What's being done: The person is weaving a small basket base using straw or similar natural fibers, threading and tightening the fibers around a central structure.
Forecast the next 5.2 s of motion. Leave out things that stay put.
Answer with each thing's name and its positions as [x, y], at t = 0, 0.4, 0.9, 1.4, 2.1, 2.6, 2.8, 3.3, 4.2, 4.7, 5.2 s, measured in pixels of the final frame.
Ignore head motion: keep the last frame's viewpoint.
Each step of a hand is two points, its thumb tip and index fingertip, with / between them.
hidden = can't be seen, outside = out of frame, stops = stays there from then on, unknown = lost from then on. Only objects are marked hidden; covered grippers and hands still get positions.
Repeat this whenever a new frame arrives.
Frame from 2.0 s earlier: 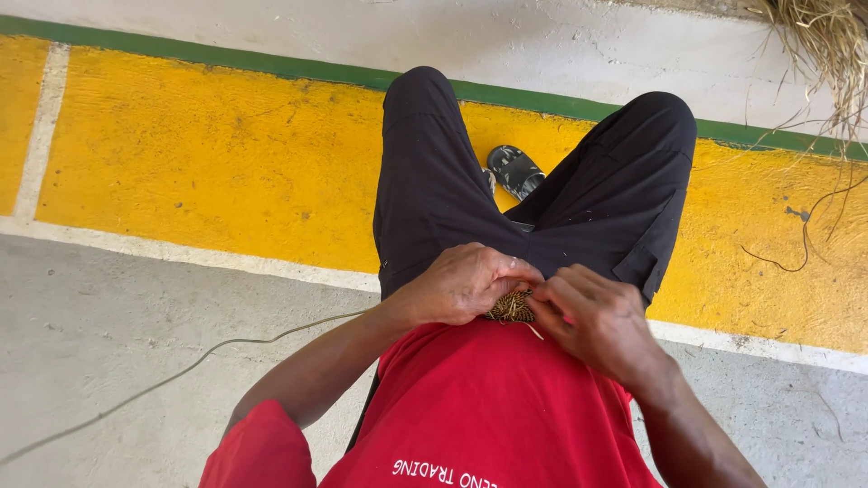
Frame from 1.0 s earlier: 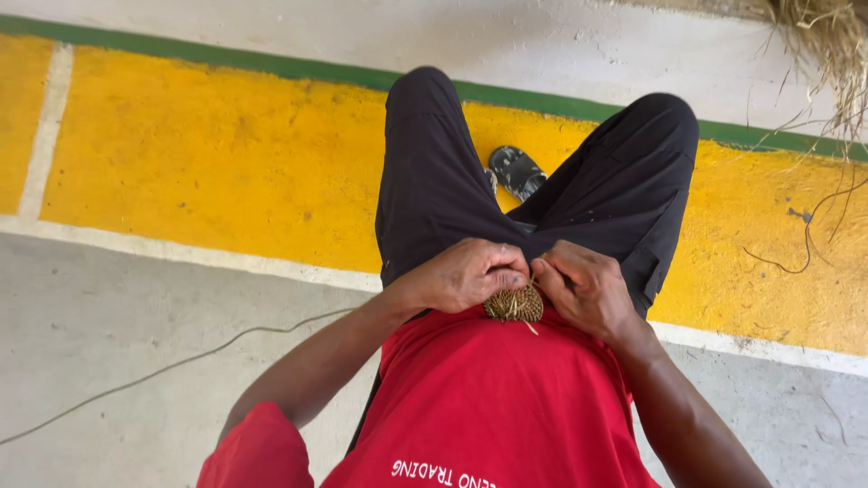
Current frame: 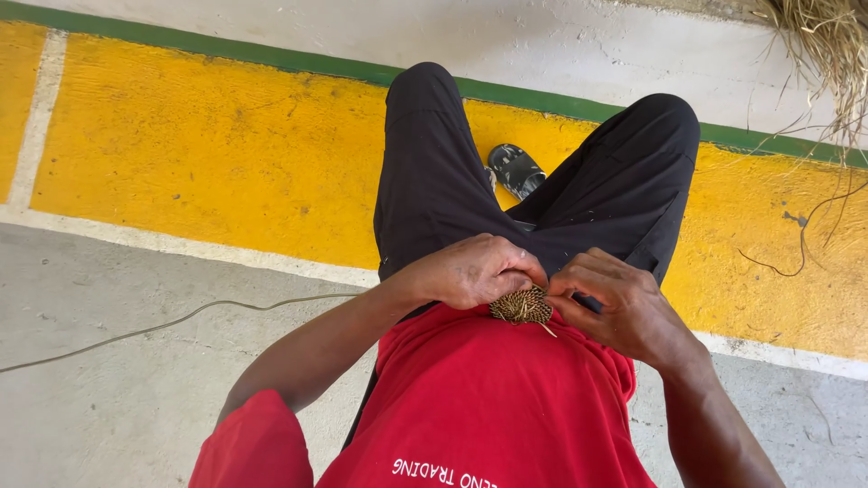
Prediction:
small round woven basket base: [521, 305] [523, 307] [522, 305] [519, 300] [517, 301] [516, 300] [515, 303] [514, 302] [514, 264] [524, 220] [532, 216]
blue-handled awl: [585, 301] [585, 301] [585, 301] [585, 301] [585, 301] [585, 301] [585, 301] [585, 301] [585, 301] [587, 274] [563, 276]
left hand: [532, 283]/[545, 286] [532, 282]/[546, 287] [538, 287]/[552, 286] [528, 278]/[523, 279] [524, 275]/[518, 276] [508, 276]/[521, 271] [508, 280]/[532, 272] [500, 310]/[482, 281] [510, 254]/[509, 247] [518, 214]/[514, 204] [529, 216]/[522, 205]
right hand: [550, 306]/[555, 298] [546, 300]/[559, 296] [549, 284]/[534, 277] [537, 277]/[534, 288] [532, 294]/[532, 284] [535, 292]/[528, 284] [533, 292]/[527, 286] [526, 296]/[521, 286] [558, 283]/[560, 255] [574, 281]/[579, 237] [560, 253]/[545, 231]

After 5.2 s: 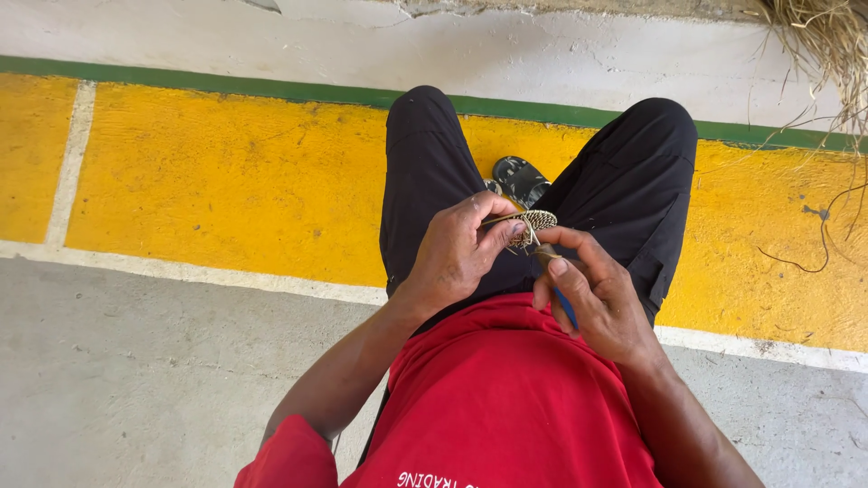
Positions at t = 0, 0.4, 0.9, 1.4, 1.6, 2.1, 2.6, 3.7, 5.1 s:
small round woven basket base: [528, 224] [527, 222] [522, 221] [497, 222] [496, 233] [499, 250] [497, 215] stops
blue-handled awl: [556, 282] [557, 283] [545, 281] [514, 269] [508, 276] [507, 286] [509, 256] stops
long pale straw strand: hidden hidden hidden hidden hidden hidden [523, 159] [513, 177] [529, 126]
left hand: [521, 225]/[515, 214] [521, 234]/[514, 225] [510, 231]/[506, 219] [489, 233]/[485, 217] [489, 250]/[485, 237] [503, 272]/[498, 254] [515, 168]/[516, 156] [477, 76]/[481, 81] [504, 113]/[494, 66]
right hand: [555, 259]/[541, 238] [558, 262]/[541, 240] [546, 262]/[535, 235] [593, 30]/[589, 30] outside outside [537, 187]/[533, 191] [560, 272]/[556, 275] [548, 133]/[540, 141]

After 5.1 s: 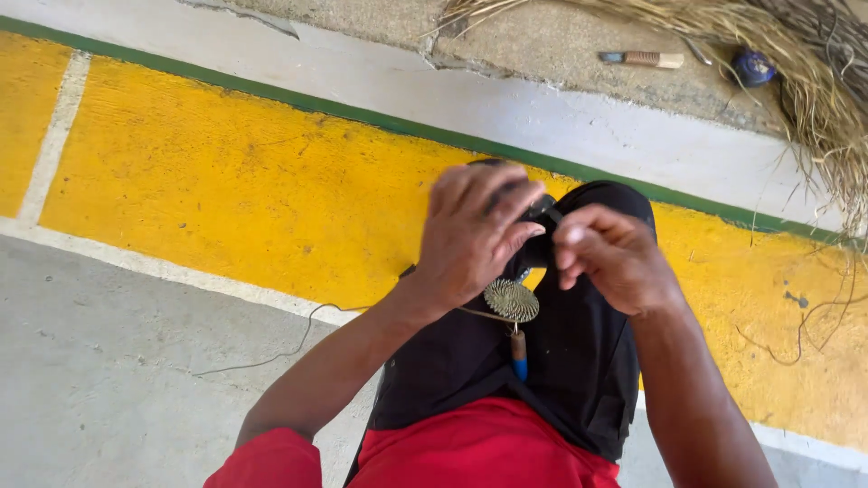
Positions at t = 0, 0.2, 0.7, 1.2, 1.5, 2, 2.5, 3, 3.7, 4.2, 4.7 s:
small round woven basket base: [511, 300] [517, 300] [550, 324] [537, 340] [536, 363] [522, 368] [522, 368] [521, 369] [520, 366] [521, 371] [523, 376]
blue-handled awl: [518, 351] [518, 351] [562, 389] [579, 401] [591, 409] stops
long pale straw strand: [556, 220] [669, 241] [618, 266] [436, 326] [611, 400] [594, 436] [616, 474] [609, 462] [626, 448] [546, 401] outside
left hand: [538, 226]/[537, 185] [516, 323]/[517, 281] [549, 328]/[548, 316] [550, 329]/[542, 325] [556, 351]/[547, 342] [532, 349]/[533, 346] [533, 351]/[529, 348] [535, 351]/[528, 350] [528, 342]/[524, 340] [536, 359]/[529, 350] [531, 368]/[536, 358]
right hand: [574, 231]/[565, 236] [640, 260]/[636, 252] [573, 350]/[565, 352] [556, 413]/[559, 403] [579, 386]/[592, 380] [551, 395]/[555, 386] [550, 390]/[554, 382] [549, 387]/[551, 380] [545, 377]/[547, 370] [543, 378]/[556, 377] [558, 384]/[557, 371]

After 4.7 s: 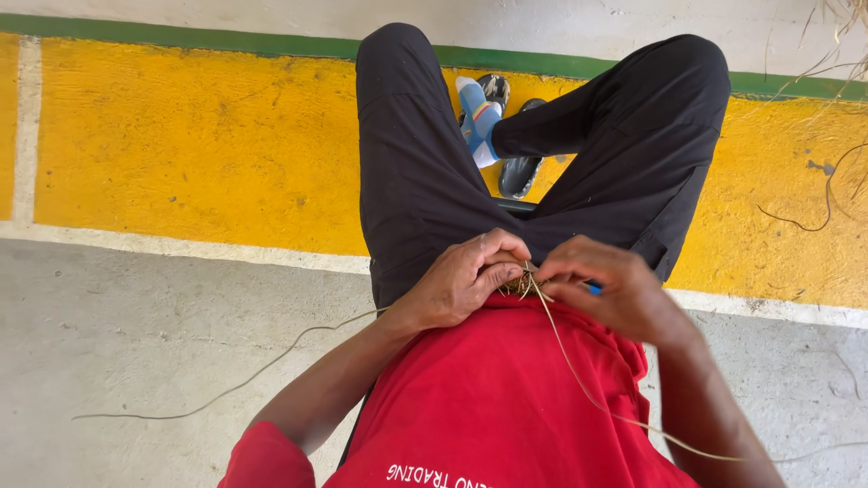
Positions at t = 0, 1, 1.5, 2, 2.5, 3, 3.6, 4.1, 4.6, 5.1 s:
small round woven basket base: [517, 282] [528, 286] [529, 286] [529, 283] [507, 246] [506, 195] [504, 184] [490, 198] [501, 187] [502, 187]
blue-handled awl: [586, 286] [586, 286] [586, 286] [586, 286] [580, 301] [553, 250] [538, 246] [541, 240] [553, 251] [548, 234]
long pale straw strand: [594, 401] [556, 198] [571, 180] [602, 162] [501, 157] [483, 74] [516, 72] [447, 78] [487, 88] [490, 78]
left hand: [520, 268]/[524, 258] [521, 284]/[537, 274] [517, 284]/[535, 274] [528, 290]/[537, 276] [519, 242]/[502, 230] [517, 202]/[494, 189] [507, 205]/[501, 199] [501, 200]/[486, 192] [509, 203]/[498, 195] [507, 193]/[494, 183]
right hand: [552, 281]/[549, 268] [631, 17]/[621, 24] [682, 17]/[658, 23] [712, 10]/outside [573, 312]/[587, 282] [530, 251]/[533, 209] [531, 249]/[519, 218] [533, 239]/[513, 211] [540, 230]/[518, 209] [530, 241]/[520, 194]

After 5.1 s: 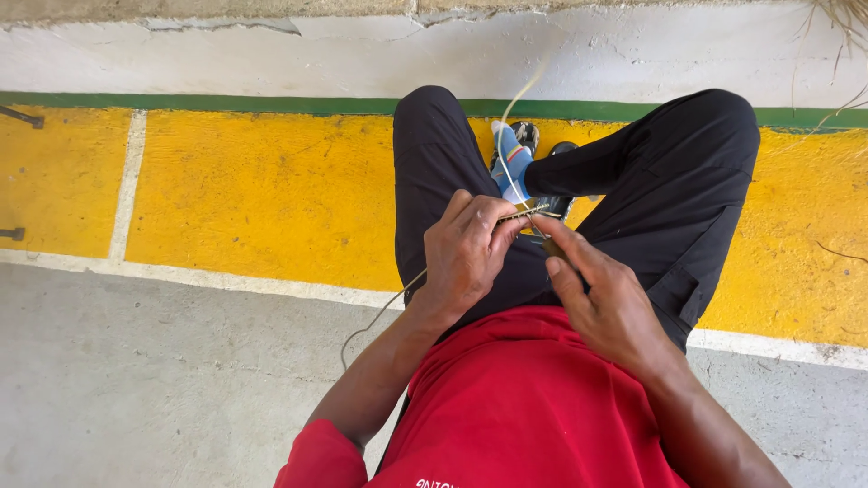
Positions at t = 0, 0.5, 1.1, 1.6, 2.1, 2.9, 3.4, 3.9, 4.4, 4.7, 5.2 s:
small round woven basket base: [521, 214] [521, 225] [531, 224] [527, 224] [526, 231] [524, 225] stops
blue-handled awl: [559, 256] [567, 272] [574, 253] [566, 258] [572, 275] [567, 277] [568, 271] [564, 267] [575, 256] [565, 263] [564, 264]
long pale straw strand: [506, 117] [520, 114] [579, 120] [569, 115] [572, 120] [583, 117] [596, 109] [588, 101] [590, 104] [614, 117] [631, 110]
left hand: [526, 220]/[513, 211] [525, 232]/[511, 220] [530, 231]/[510, 214] [533, 234]/[534, 216] [528, 239]/[529, 224] [533, 242]/[536, 218] [528, 238]/[532, 220] [531, 229]/[532, 212] [533, 239]/[532, 210] [527, 232]/[530, 210] [526, 233]/[532, 212]
right hand: [550, 264]/[541, 220] [552, 278]/[548, 242] [567, 255]/[559, 226] [562, 266]/[554, 234] [556, 281]/[553, 240] [565, 271]/[546, 238] [552, 280]/[549, 239] [551, 275]/[546, 228] [569, 262]/[551, 228] [553, 274]/[548, 230] [557, 275]/[547, 231]

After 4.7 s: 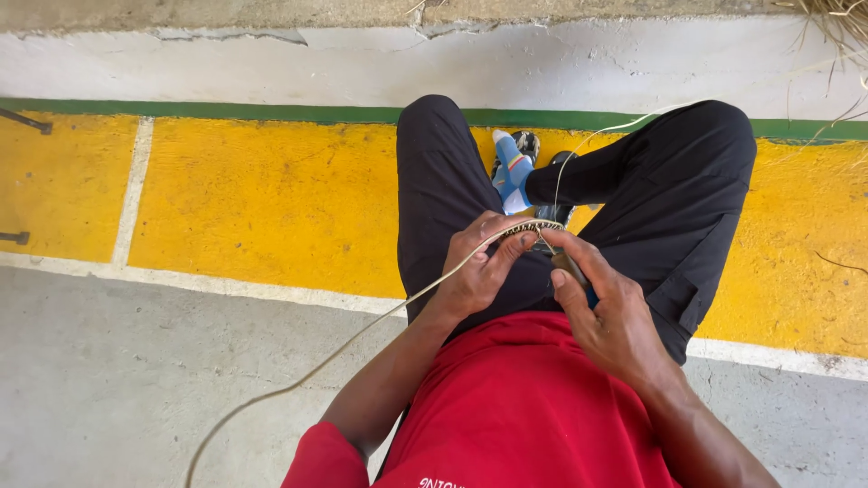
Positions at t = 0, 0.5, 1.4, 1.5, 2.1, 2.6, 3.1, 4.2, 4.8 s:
blue-handled awl: [567, 267] [566, 269] [560, 269] [567, 265] [559, 268] [570, 277] [566, 264] [600, 321] [608, 333]
long pale straw strand: [616, 127] [632, 121] [646, 137] [625, 131] [636, 124] [627, 132] [639, 137] [580, 126] [658, 138]
left hand: [530, 238]/[533, 217] [529, 238]/[535, 217] [528, 246]/[538, 224] [533, 240]/[541, 219] [530, 247]/[538, 222] [533, 242]/[541, 221] [535, 240]/[544, 219] [520, 214]/[525, 195] [528, 231]/[541, 223]
right hand: [555, 279]/[550, 236] [559, 280]/[549, 237] [559, 278]/[549, 243] [556, 278]/[546, 239] [559, 269]/[542, 241] [553, 282]/[554, 239] [554, 273]/[547, 238] [602, 326]/[605, 299] [578, 257]/[592, 234]

